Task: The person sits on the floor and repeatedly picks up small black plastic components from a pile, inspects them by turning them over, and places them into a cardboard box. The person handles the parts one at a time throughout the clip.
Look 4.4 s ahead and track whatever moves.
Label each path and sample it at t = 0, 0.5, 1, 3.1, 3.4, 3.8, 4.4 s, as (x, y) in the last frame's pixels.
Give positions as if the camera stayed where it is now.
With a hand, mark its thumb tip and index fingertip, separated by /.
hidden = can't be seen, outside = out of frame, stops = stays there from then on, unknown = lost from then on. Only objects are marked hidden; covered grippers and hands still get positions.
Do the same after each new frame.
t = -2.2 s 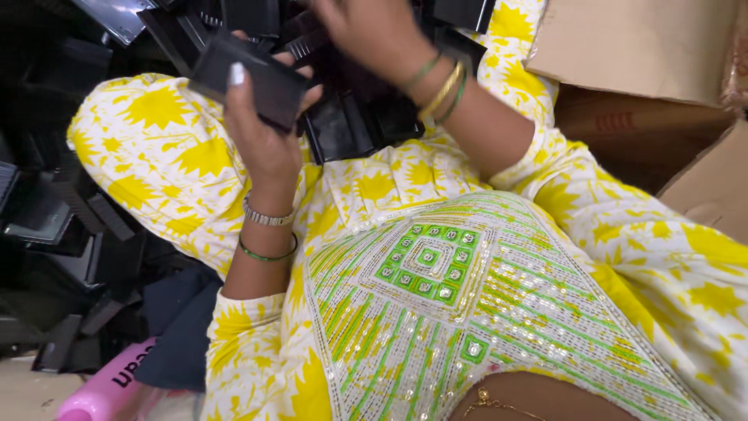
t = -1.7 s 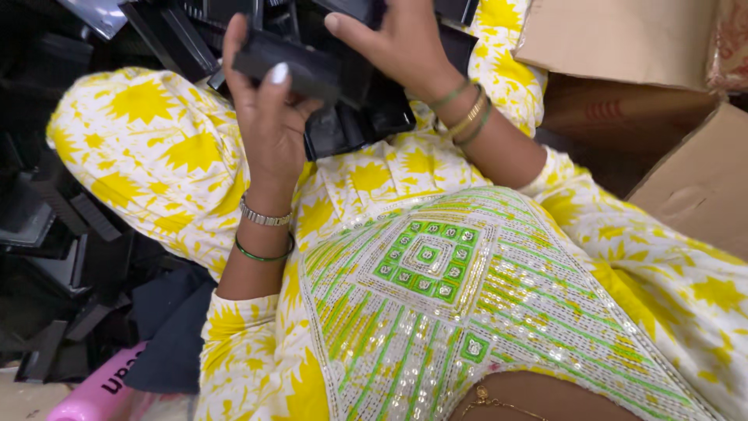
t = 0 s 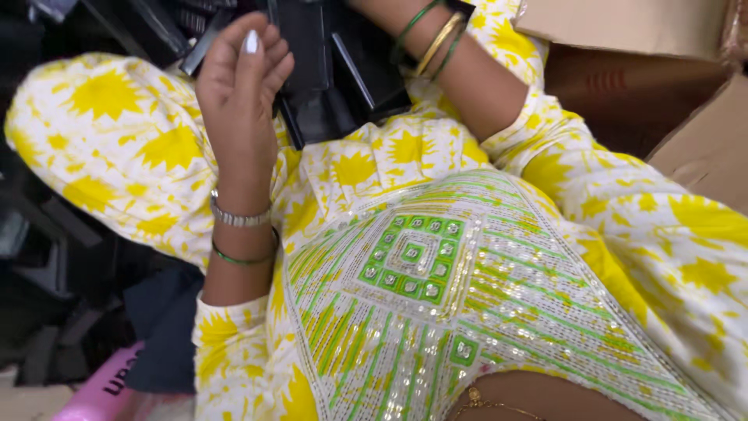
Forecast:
black plastic case half: hidden hidden hidden (286, 80) (291, 82) (278, 79) (304, 58)
left hand: (249, 43)/(256, 22) (263, 70)/(267, 26) (297, 65)/(241, 12) (236, 70)/(290, 44) (247, 70)/(259, 30) (286, 72)/(250, 34) (330, 78)/outside

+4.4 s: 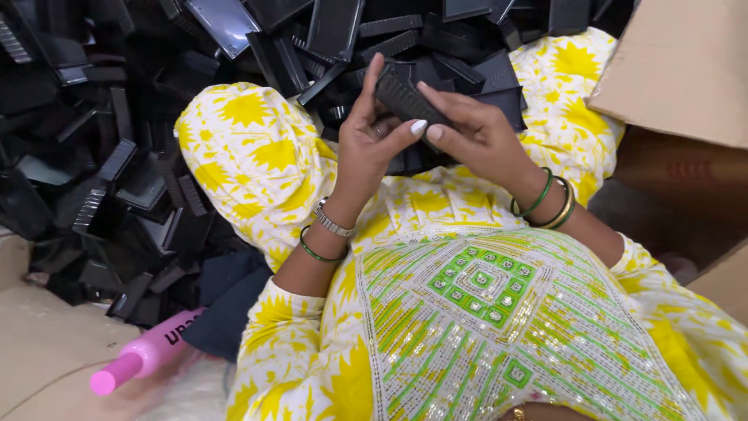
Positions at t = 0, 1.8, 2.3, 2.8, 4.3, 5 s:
black plastic case half: hidden hidden (443, 112) (383, 125) (417, 122) (451, 124)
ribbed black plastic case lid: hidden hidden hidden (479, 70) (434, 102) (465, 117)
left hand: (417, 125)/(378, 56) (356, 99)/(362, 94) (416, 131)/(424, 115) (346, 106)/(363, 76) (396, 111)/(396, 82) (428, 112)/(422, 93)

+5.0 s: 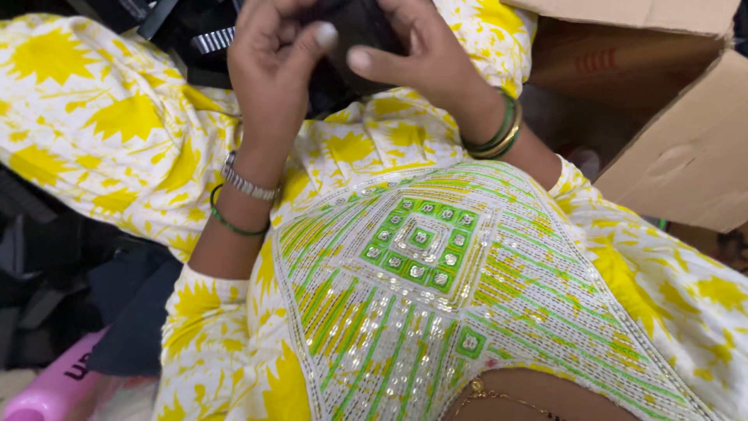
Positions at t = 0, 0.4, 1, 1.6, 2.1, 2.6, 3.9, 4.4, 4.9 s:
black plastic case half: (356, 41) (345, 74) (343, 57) (328, 30) (263, 5) (154, 15) hidden hidden hidden
ribbed black plastic case lid: (372, 29) (353, 46) (389, 39) (338, 19) outside outside hidden hidden hidden
left hand: (324, 29)/(311, 1) (333, 35)/(327, 23) (304, 29)/(300, 23) (314, 12)/outside outside outside outside outside outside
right hand: (357, 68)/(339, 14) (346, 70)/(347, 38) (377, 37)/(374, 17) (349, 87)/outside unknown

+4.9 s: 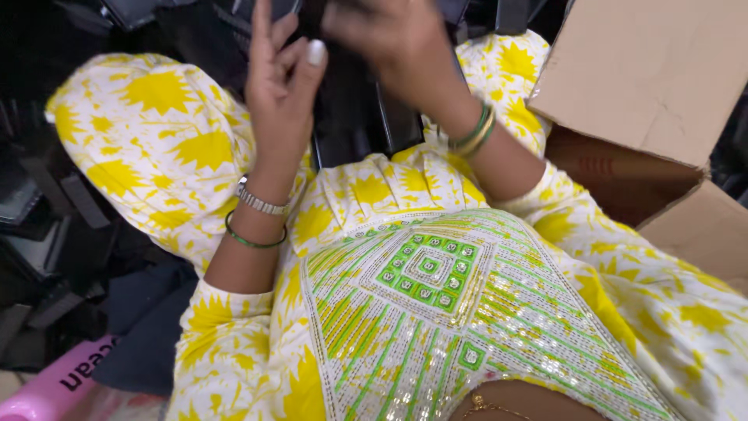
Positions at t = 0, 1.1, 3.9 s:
black plastic case half: (318, 21) (308, 81) (342, 92)
left hand: (314, 56)/(270, 11) (296, 73)/(249, 37) (304, 68)/(292, 52)
right hand: (359, 52)/(331, 33) (473, 54)/(491, 65) (408, 88)/(400, 54)

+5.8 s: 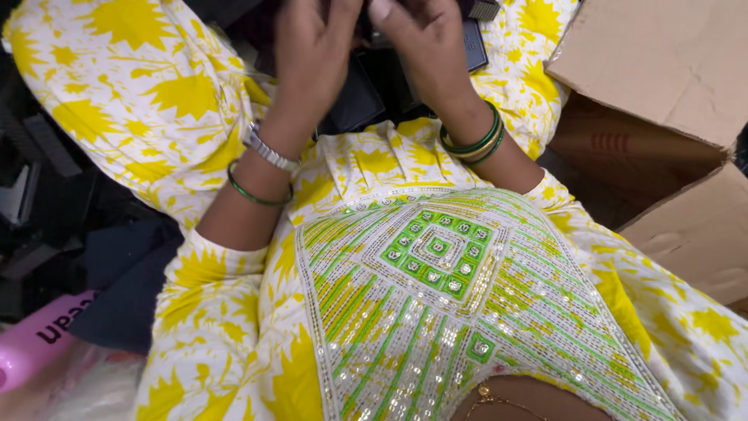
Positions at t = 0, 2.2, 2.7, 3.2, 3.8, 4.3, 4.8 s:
black plastic case half: hidden hidden (271, 41) (317, 30) (348, 48) hidden hidden
ribbed black plastic case lid: hidden hidden hidden outside (365, 45) hidden hidden
left hand: outside/(332, 13) (334, 3)/(309, 35) (231, 12)/(239, 4) (289, 9)/outside (356, 41)/(345, 11) unknown

